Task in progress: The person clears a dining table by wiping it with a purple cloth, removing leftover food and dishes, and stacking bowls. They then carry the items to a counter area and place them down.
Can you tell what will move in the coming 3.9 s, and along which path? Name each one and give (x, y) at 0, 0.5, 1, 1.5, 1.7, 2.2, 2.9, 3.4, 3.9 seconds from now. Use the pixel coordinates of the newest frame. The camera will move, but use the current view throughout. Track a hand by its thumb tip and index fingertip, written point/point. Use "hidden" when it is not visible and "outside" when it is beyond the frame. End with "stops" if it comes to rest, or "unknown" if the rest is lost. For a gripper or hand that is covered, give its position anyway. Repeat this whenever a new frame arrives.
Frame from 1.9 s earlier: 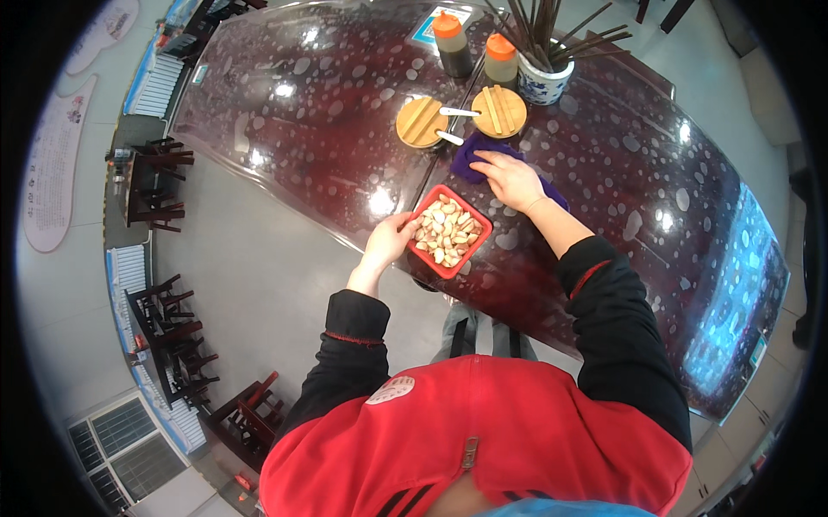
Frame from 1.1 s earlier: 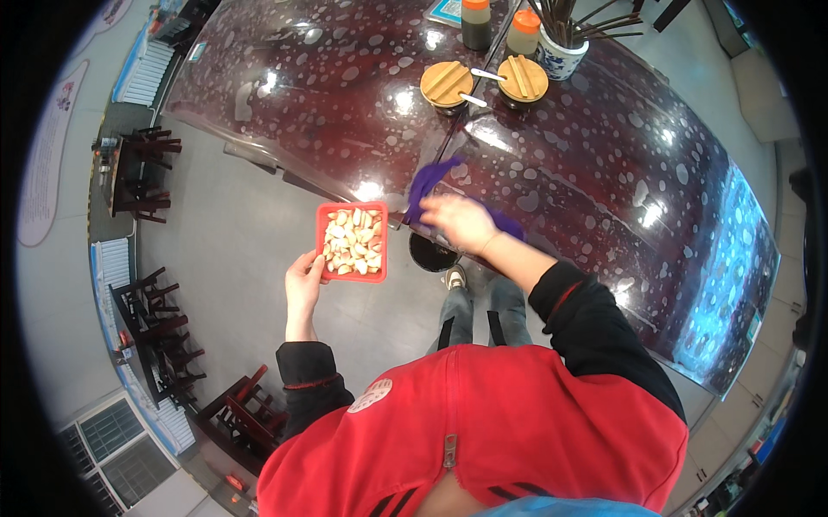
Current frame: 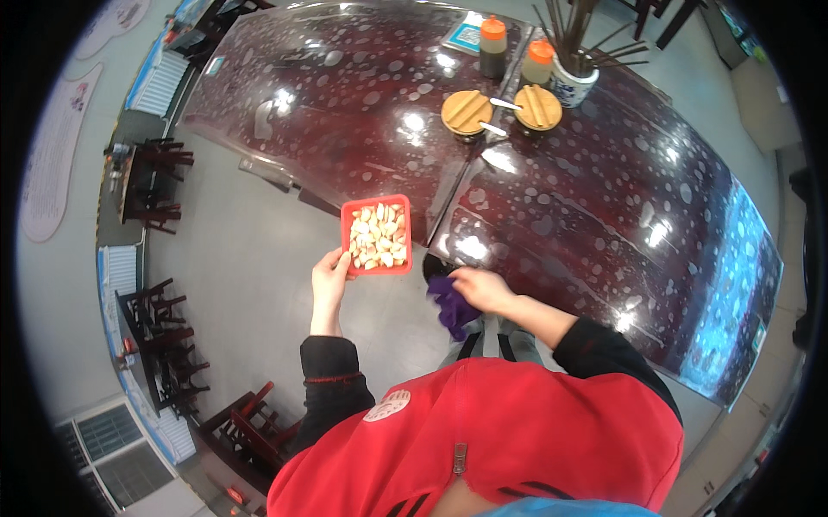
purple cloth: (453, 305) (511, 163) (505, 223) (510, 217) (534, 232) (534, 232) (534, 232) (534, 232) (496, 239)
red basket of garlic: (376, 235) (439, 182) (442, 166) (449, 154) stops
blue and white chopstick holder: (572, 81) (572, 81) (572, 81) (572, 81) (572, 81) (556, 56) (511, 60) stops
left hand: (347, 254)/(349, 247) (395, 191)/(397, 187) (396, 173)/(394, 170) (398, 165)/(388, 160) (403, 196)/(405, 198) (424, 203)/(421, 212) (423, 205)/(421, 213) (425, 203)/(422, 211) (425, 198)/(419, 205)
right hand: (455, 283)/(451, 275) (500, 175)/(490, 164) (520, 240)/(507, 231) (538, 228)/(530, 213) (592, 118)/(599, 96) (563, 66)/(570, 52) (534, 62)/(528, 52) (572, 125)/(567, 117) (467, 248)/(460, 226)

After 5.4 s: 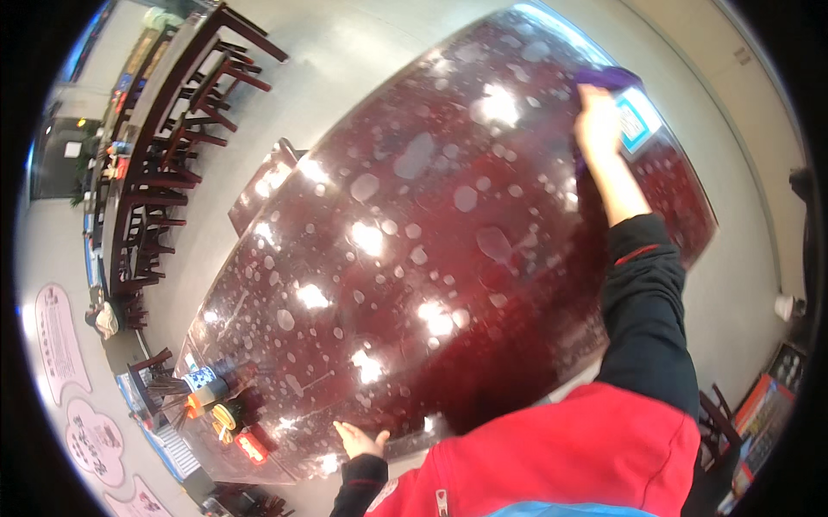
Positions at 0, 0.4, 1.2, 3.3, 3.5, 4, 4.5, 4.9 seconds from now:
purple cloth: (603, 85) (425, 332) (354, 432) (784, 248) hidden hidden hidden hidden
left hand: (387, 434)/(340, 423) (379, 429)/(335, 416) (402, 480)/(392, 471) unknown
right hand: (582, 102)/(581, 93) (455, 320)/(456, 312) (382, 417)/(367, 414) (770, 249)/(766, 248) (806, 208)/(804, 201) unknown

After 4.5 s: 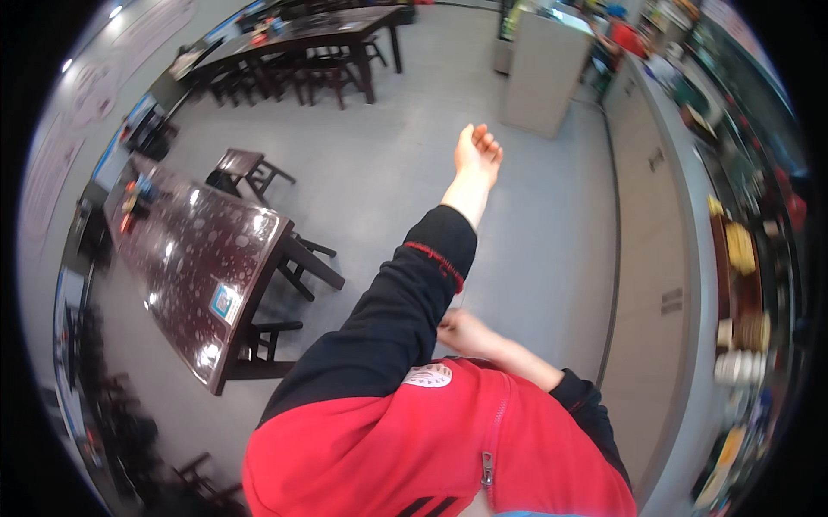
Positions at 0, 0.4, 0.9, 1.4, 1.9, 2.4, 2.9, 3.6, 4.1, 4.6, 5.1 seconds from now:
dark red wooden stool: (246, 168) (246, 168) (246, 168) (246, 168) (246, 168) (249, 171) (227, 189) (213, 204) stops
left hand: (471, 128)/(484, 132) (390, 234)/(385, 238) (373, 109)/(375, 113) (308, 95)/(304, 90) (231, 156)/(220, 163) (188, 190)/(175, 193) (191, 186)/(177, 192) (191, 183)/(178, 189) (190, 180)/(180, 188) (236, 157)/(242, 159) (215, 214)/(222, 214)
right hand: (430, 331)/(427, 329) (409, 271)/(410, 278) (364, 135)/(366, 144) (292, 116)/(286, 131) (250, 130)/(255, 142) (251, 155)/(263, 161) (231, 185)/(241, 189) (222, 210)/(233, 216) (251, 157)/(254, 160) (246, 156)/(251, 157) (228, 199)/(230, 204)

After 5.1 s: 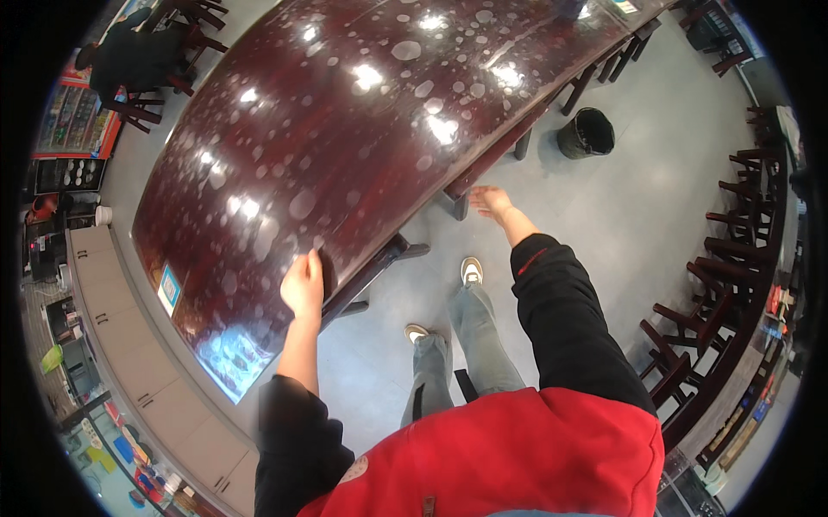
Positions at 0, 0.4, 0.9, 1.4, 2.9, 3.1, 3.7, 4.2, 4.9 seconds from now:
left hand: (311, 254)/(311, 269) (302, 273)/(302, 293) (306, 277)/(307, 294) (316, 273)/(316, 288) (341, 467)/(329, 459) (337, 493)/(323, 489) (239, 491)/(232, 483) (190, 465)/(193, 458) (166, 444)/(168, 436)
right hand: (478, 192)/(472, 191) (462, 184)/(461, 188) (400, 262)/(401, 272) (408, 234)/(411, 243) (335, 427)/(330, 425) (330, 482)/(332, 483) (255, 471)/(260, 471) (252, 465)/(252, 461) (188, 435)/(190, 435)

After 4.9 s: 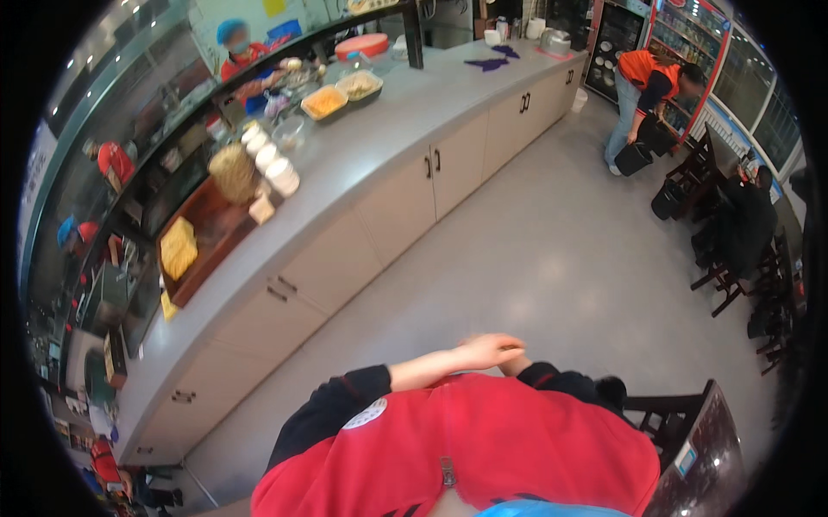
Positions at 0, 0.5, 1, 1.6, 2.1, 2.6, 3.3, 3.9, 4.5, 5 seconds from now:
left hand: (517, 352)/(518, 346) (405, 304)/(398, 313) (503, 104)/(508, 113) (514, 77)/(516, 83) (519, 61)/(521, 64) (530, 64)/(529, 68) (522, 60)/(517, 58) (514, 68)/(505, 64) (505, 63)/(500, 64) (499, 51)/(493, 55)
right hand: (472, 342)/(466, 343) (516, 261)/(509, 269) (535, 249)/(532, 257) (546, 122)/(544, 129) (585, 153)/(588, 158) (543, 70)/(540, 71) (539, 67)/(540, 69) (519, 49)/(522, 53) (486, 34)/(482, 33) (484, 39)/(486, 46)

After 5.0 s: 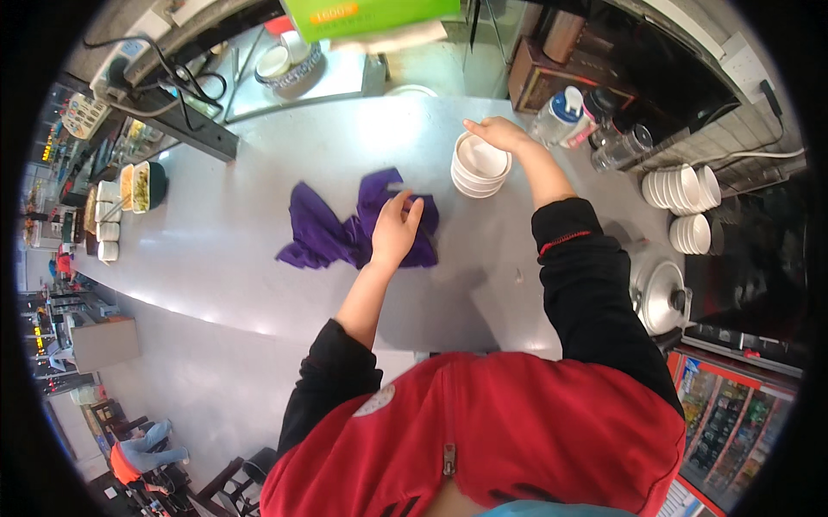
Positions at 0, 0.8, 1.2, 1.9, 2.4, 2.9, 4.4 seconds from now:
stack of white bowls: (480, 164) (468, 270) (465, 267) (468, 278) stops
small white dishes: hidden hidden hidden (493, 235) (494, 233) (499, 240) (487, 261)
white bowl: hidden hidden hidden (481, 233) (477, 230) (481, 225) (528, 269)
left hand: (423, 205)/(409, 196) (453, 260)/(449, 257) (462, 242)/(458, 242) (475, 246)/(473, 231) (475, 252)/(470, 241) (470, 254)/(471, 239) (458, 267)/(458, 250)
right hand: (463, 123)/(482, 134) (455, 277)/(483, 218) (481, 241)/(472, 212) (502, 222)/(504, 208) (507, 223)/(515, 230) (513, 228)/(514, 222) (565, 271)/(558, 256)

